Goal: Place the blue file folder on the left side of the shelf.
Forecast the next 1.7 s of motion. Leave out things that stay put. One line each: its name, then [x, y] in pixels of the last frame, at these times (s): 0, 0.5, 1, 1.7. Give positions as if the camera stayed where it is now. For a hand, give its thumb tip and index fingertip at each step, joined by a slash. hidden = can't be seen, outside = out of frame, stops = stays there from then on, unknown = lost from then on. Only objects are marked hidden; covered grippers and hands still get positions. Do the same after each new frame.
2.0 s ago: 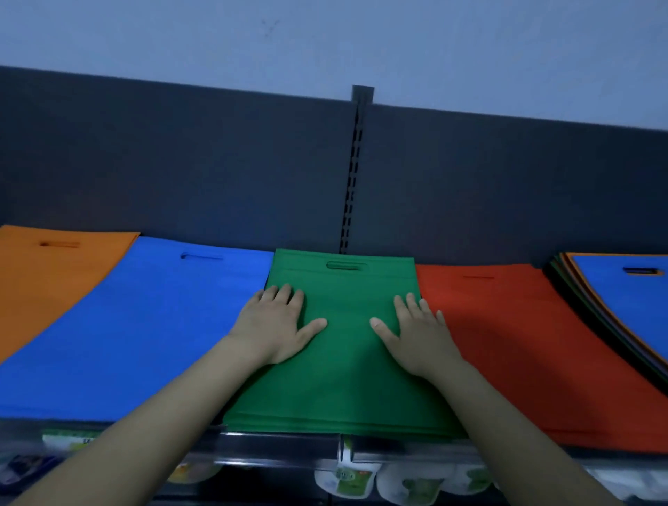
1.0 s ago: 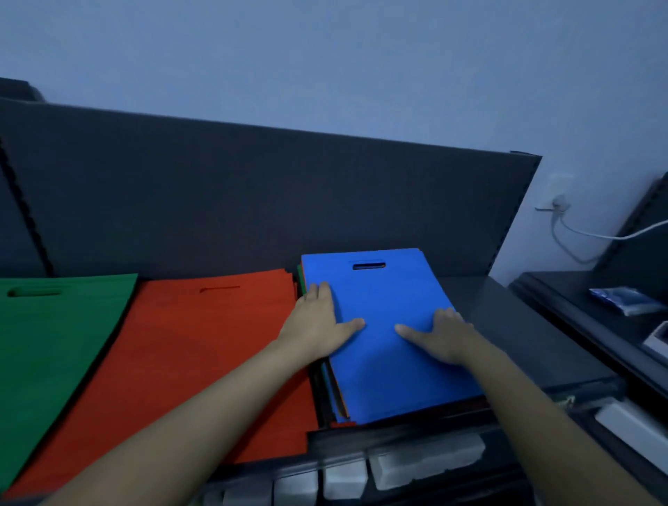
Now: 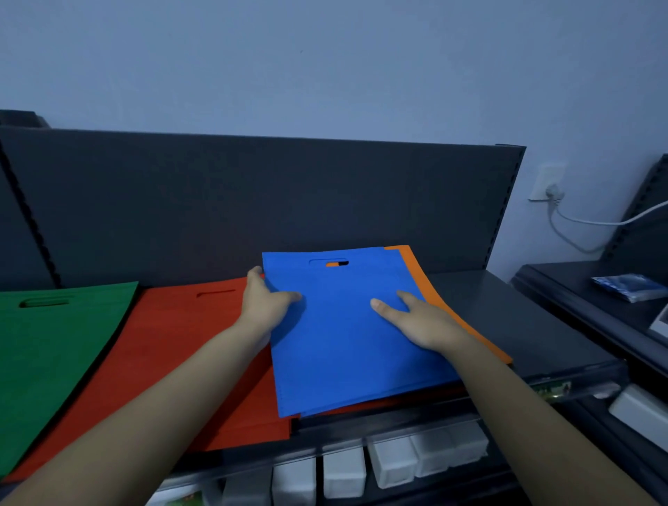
blue flat bags with cut-out handle: [347, 328] [336, 338] [97, 360] outside
left hand: [301, 294]/[263, 267] [284, 297]/[261, 271] [53, 309]/[47, 265] outside
right hand: [372, 301]/[400, 288] [388, 303]/[403, 284] [183, 302]/[188, 281] outside

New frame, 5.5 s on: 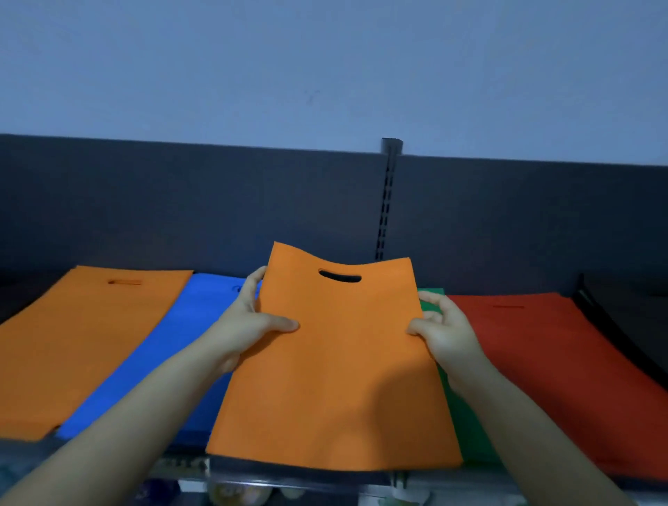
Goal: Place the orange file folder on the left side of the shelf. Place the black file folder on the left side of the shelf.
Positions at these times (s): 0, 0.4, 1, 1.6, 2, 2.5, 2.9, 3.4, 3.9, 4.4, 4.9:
orange flat bags with cut-out handle: [339, 363] [259, 368] [37, 346] [26, 335] [26, 335] [26, 335] hidden hidden hidden hidden hidden
black flat bags with cut-out handle: [634, 318] [634, 318] [634, 318] [634, 318] [634, 318] [634, 318] [634, 318] [634, 318] outside outside outside
right hand: [407, 328]/[413, 296] [328, 326]/[335, 297] [147, 312]/[166, 290] [153, 302]/[194, 276] [258, 319]/[301, 288] [550, 365]/[592, 329] [660, 357]/outside outside outside outside outside

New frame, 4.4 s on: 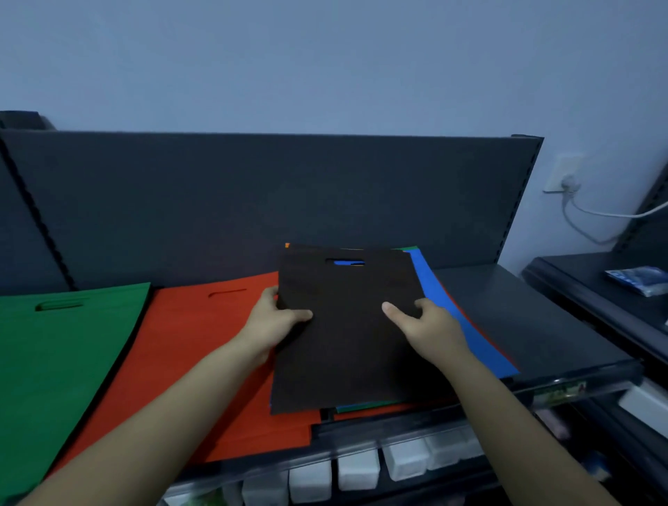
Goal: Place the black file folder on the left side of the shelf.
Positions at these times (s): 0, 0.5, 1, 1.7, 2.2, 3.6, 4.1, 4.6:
black flat bags with cut-out handle: [352, 329] [343, 333] [347, 347] [346, 344] [339, 340] [343, 342] [332, 337] [204, 338]
orange flat bags with cut-out handle: hidden hidden [319, 276] [256, 279] stops
left hand: [310, 314]/[293, 290] [293, 313]/[276, 290] [292, 333]/[321, 306] [282, 323]/[302, 295] [299, 333]/[286, 289] [280, 329]/[291, 306] [288, 326]/[268, 275] [147, 294]/[151, 248]
right hand: [386, 304]/[417, 302] [392, 308]/[414, 300] [386, 325]/[406, 304] [384, 323]/[403, 305] [385, 325]/[401, 308] [381, 327]/[395, 312] [381, 326]/[403, 304] [312, 287]/[313, 267]

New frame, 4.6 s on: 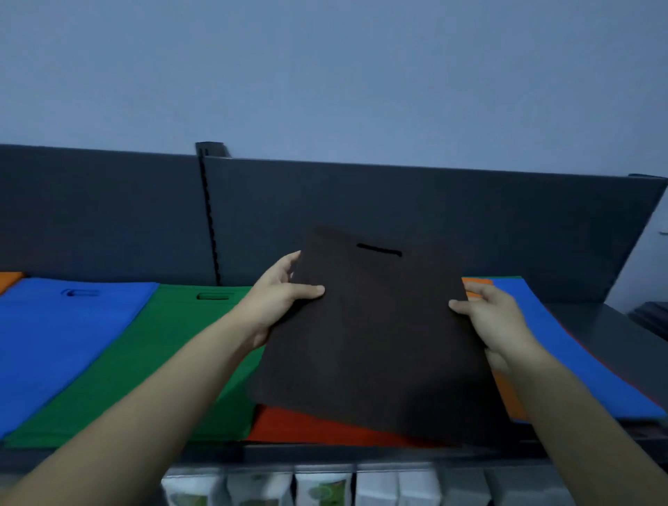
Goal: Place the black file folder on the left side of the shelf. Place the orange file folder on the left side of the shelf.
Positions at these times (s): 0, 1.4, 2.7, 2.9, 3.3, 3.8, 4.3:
black flat bags with cut-out handle: [381, 336] outside outside outside outside outside hidden
left hand: [321, 294]/[320, 256] outside outside outside outside outside outside
right hand: [452, 304]/[451, 286] outside outside outside outside outside outside/[41, 312]

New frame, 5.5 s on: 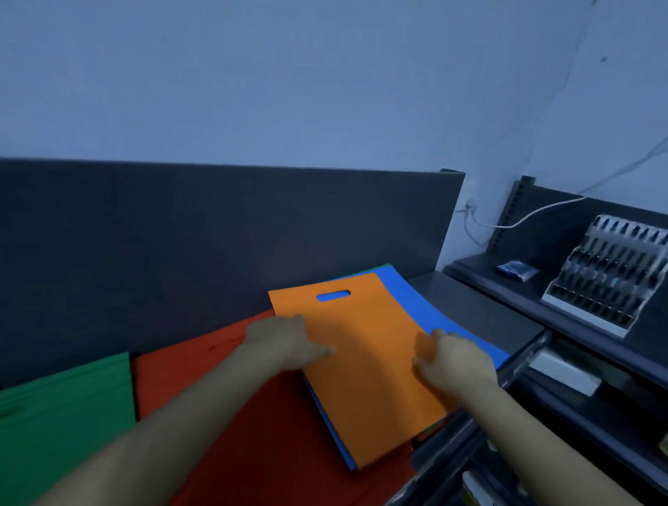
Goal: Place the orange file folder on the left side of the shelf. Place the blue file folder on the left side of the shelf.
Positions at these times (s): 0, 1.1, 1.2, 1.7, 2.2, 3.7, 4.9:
orange flat bags with cut-out handle: [365, 355] [366, 355] [373, 358] [362, 347] [291, 387] hidden hidden
left hand: [327, 341]/[299, 318] [322, 349]/[330, 321] [328, 359]/[345, 323] [322, 330]/[311, 311] [178, 391]/[152, 348] unknown
right hand: [413, 356]/[433, 345] [400, 344]/[406, 319] [398, 346]/[406, 318] [398, 322]/[410, 308] [342, 324]/[335, 301] unknown

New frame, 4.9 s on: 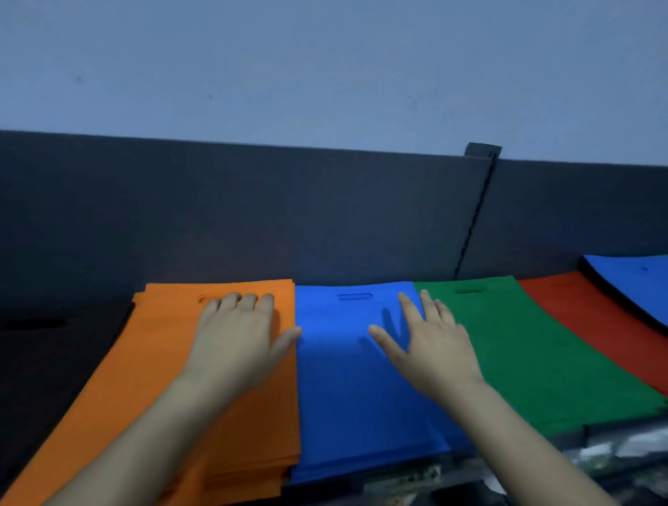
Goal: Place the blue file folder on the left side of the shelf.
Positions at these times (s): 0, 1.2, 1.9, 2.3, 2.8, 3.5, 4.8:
blue flat bags with cut-out handle: [637, 284] [637, 284] [588, 325] [587, 327] [576, 328] [574, 328] [557, 329]
left hand: [301, 322]/[265, 309] outside/[640, 276] outside/[654, 283] outside/[635, 275] [652, 294]/[615, 274] [650, 286]/[625, 272] [621, 273]/[620, 267]
right hand: [373, 326]/[402, 286] outside outside outside outside outside outside

